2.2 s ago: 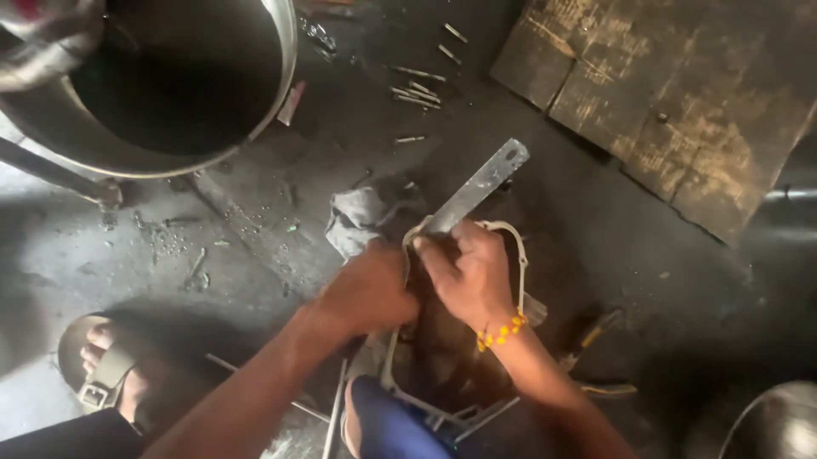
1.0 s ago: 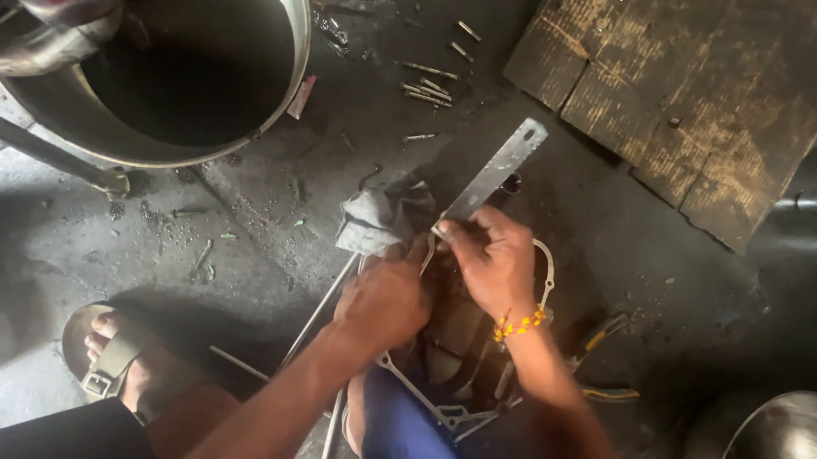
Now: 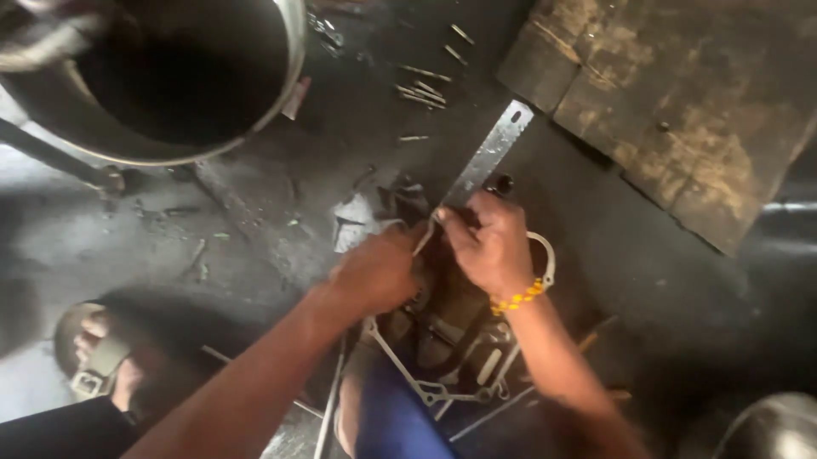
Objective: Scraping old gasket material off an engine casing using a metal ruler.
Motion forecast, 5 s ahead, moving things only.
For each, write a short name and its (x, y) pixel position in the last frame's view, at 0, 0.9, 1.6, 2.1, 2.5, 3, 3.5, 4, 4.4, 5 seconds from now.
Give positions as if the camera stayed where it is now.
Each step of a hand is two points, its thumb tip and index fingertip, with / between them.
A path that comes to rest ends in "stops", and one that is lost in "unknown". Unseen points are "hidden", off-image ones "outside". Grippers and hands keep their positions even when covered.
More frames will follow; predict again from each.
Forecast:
flat serrated metal blade (ruler): (485, 159) (488, 156) (482, 166) (487, 178) (496, 174) (495, 174) (497, 171) (495, 170) (481, 198) (483, 201)
left hand: (411, 277)/(422, 225) (410, 271)/(415, 242) (412, 268)/(421, 225) (426, 257)/(422, 230) (429, 260)/(425, 237) (429, 259)/(428, 235) (425, 265)/(426, 238) (424, 263)/(423, 247) (409, 297)/(414, 245) (402, 293)/(416, 244)
right hand: (442, 206)/(458, 211) (444, 212)/(446, 212) (435, 211)/(450, 216) (434, 218)/(441, 211) (439, 222)/(450, 220) (439, 223)/(453, 224) (445, 219)/(463, 230) (445, 218)/(465, 228) (431, 247)/(437, 244) (428, 242)/(441, 246)

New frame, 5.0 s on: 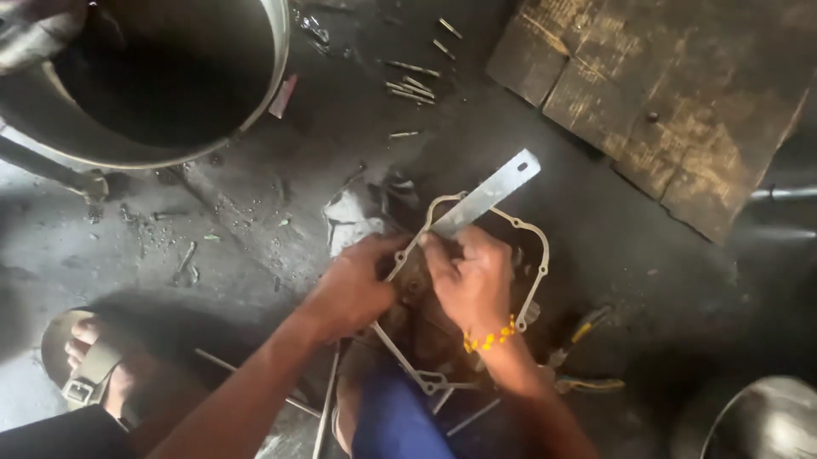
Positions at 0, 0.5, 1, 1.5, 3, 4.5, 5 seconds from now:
flat serrated metal blade (ruler): (483, 196) (474, 201) (477, 197) (474, 197) (461, 187) (462, 218) (440, 221)
metal engine casing: (458, 293) (458, 289) (459, 287) (464, 289) (465, 282) stops
left hand: (403, 289)/(417, 240) (400, 284)/(417, 238) (406, 281)/(418, 234) (408, 281)/(422, 241) (404, 274)/(420, 238) (403, 315)/(393, 256) (406, 304)/(404, 252)
right hand: (429, 238)/(442, 242) (422, 241)/(434, 246) (424, 244)/(437, 253) (423, 239)/(430, 238) (417, 236)/(433, 239) (410, 262)/(416, 261) (395, 276)/(402, 268)

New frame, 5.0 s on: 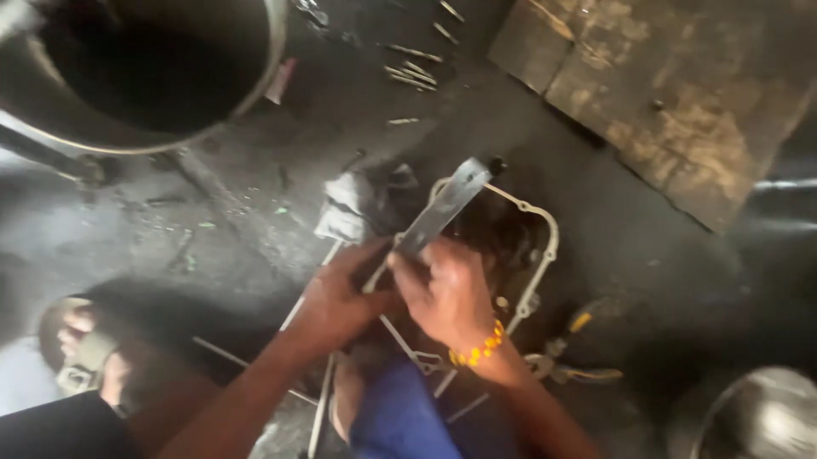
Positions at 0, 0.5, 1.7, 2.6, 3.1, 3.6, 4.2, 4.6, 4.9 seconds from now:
flat serrated metal blade (ruler): (439, 212) (441, 217) (445, 222) (429, 211) (432, 212) (428, 212) (397, 242) (545, 239) (483, 276)
metal engine casing: (463, 270) (467, 272) (477, 271) (462, 265) (461, 265) (462, 265) (468, 262) (470, 251) (470, 251)
grey cloth rag: (361, 204) (361, 204) (361, 204) (361, 204) (361, 204) (361, 204) (361, 204) (344, 248) (402, 235)
left hand: (403, 296)/(402, 243) (401, 297)/(398, 243) (403, 299)/(395, 240) (407, 323)/(393, 244) (407, 325)/(392, 246) (408, 330)/(392, 247) (406, 337)/(389, 252) (297, 232)/(336, 216) (382, 311)/(387, 273)
right hand: (393, 267)/(400, 259) (393, 273)/(401, 261) (402, 273)/(409, 265) (387, 265)/(401, 266) (387, 268)/(395, 263) (388, 269)/(396, 264) (397, 287)/(396, 278) (455, 276)/(459, 256) (412, 299)/(413, 286)

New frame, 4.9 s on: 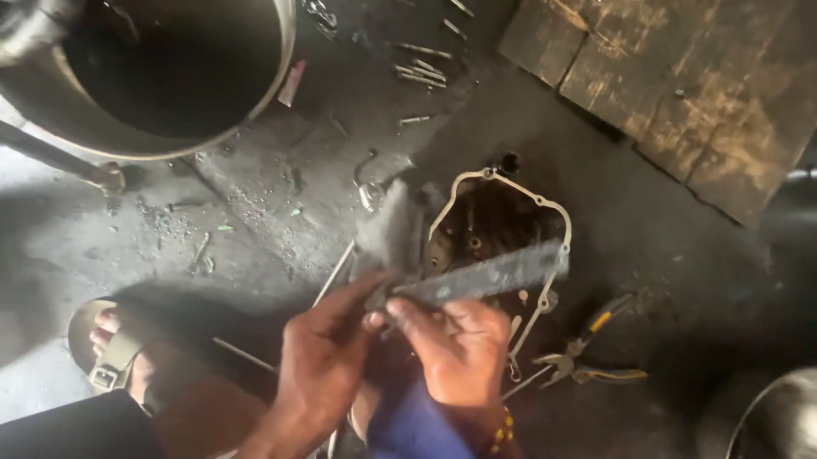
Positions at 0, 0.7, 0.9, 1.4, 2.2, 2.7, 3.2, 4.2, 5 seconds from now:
flat serrated metal blade (ruler): (475, 279) (515, 137) (497, 143) (483, 159) (670, 247) (639, 258) (612, 268) (585, 288) (576, 289)
metal engine casing: (486, 268) (462, 274) (459, 270) (461, 274) (473, 271) (481, 282) (434, 242) (431, 238) (426, 231)
grey cloth rag: (388, 242) (334, 237) (330, 232) (332, 235) (353, 233) (363, 228) (335, 250) stops
left hand: (375, 317)/(379, 278) (386, 288)/(359, 259) (386, 287)/(364, 264) (384, 285)/(365, 264) (390, 278)/(368, 268) (425, 262)/(420, 224) (391, 286)/(343, 235) (405, 298)/(383, 281) (395, 289)/(365, 277)
right hand: (404, 305)/(405, 291) (463, 167)/(465, 159) (457, 172)/(454, 167) (433, 210)/(433, 204) (589, 232)/(595, 223) (577, 298)/(558, 283) (550, 276)/(546, 269) (519, 306)/(516, 299) (513, 310)/(508, 307)

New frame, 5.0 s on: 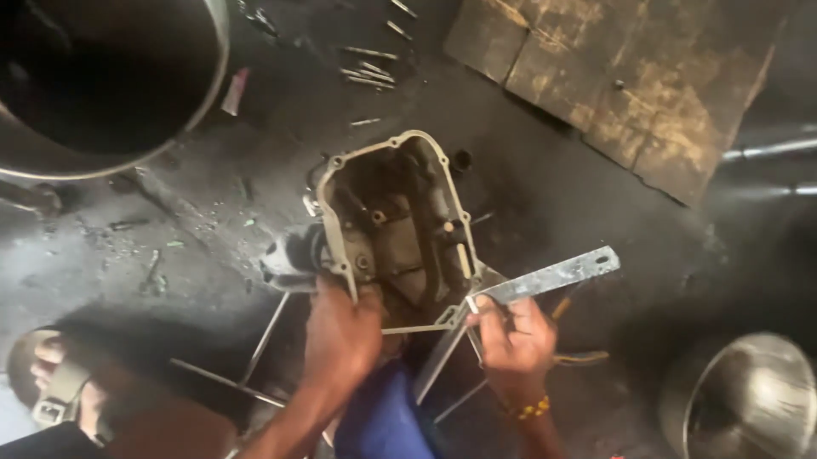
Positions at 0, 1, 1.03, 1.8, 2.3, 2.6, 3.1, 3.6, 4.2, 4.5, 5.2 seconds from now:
flat serrated metal blade (ruler): (544, 279) (539, 290) (536, 291) (540, 291) (535, 294) (554, 285) (520, 297) (516, 322) (564, 323) (535, 301) (539, 295)
right hand: (486, 304)/(481, 302) (478, 310)/(476, 306) (477, 315)/(475, 310) (476, 307)/(481, 296) (469, 310)/(475, 308) (490, 298)/(494, 300) (460, 318)/(465, 312) (448, 334)/(458, 331) (496, 322)/(500, 317) (472, 315)/(478, 310) (476, 313)/(481, 307)

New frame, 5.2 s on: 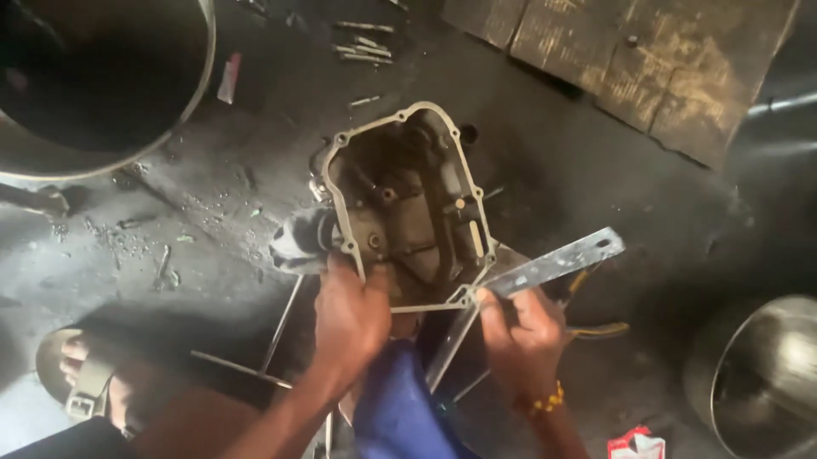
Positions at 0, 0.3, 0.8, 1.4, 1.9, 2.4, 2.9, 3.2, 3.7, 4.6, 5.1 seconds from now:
flat serrated metal blade (ruler): (549, 266) (551, 264) (550, 270) (537, 281) (537, 280) (542, 274) (541, 275) (537, 271) (526, 275) (526, 315) (490, 292)
left hand: (373, 270)/(340, 263) (376, 269)/(344, 261) (377, 268)/(343, 261) (373, 270)/(338, 258) (369, 269)/(335, 253) (371, 269)/(339, 255) (371, 269)/(329, 253) (373, 268)/(333, 253) (372, 263)/(334, 249) (368, 239)/(355, 238) (395, 252)/(368, 257)
right hand: (483, 288)/(489, 282) (488, 289)/(491, 284) (485, 290)/(490, 286) (473, 298)/(478, 286) (469, 297)/(476, 287) (475, 289)/(481, 279) (473, 289)/(481, 284) (469, 290)/(477, 285) (460, 294)/(469, 286) (446, 316)/(458, 311) (422, 303)/(434, 296)

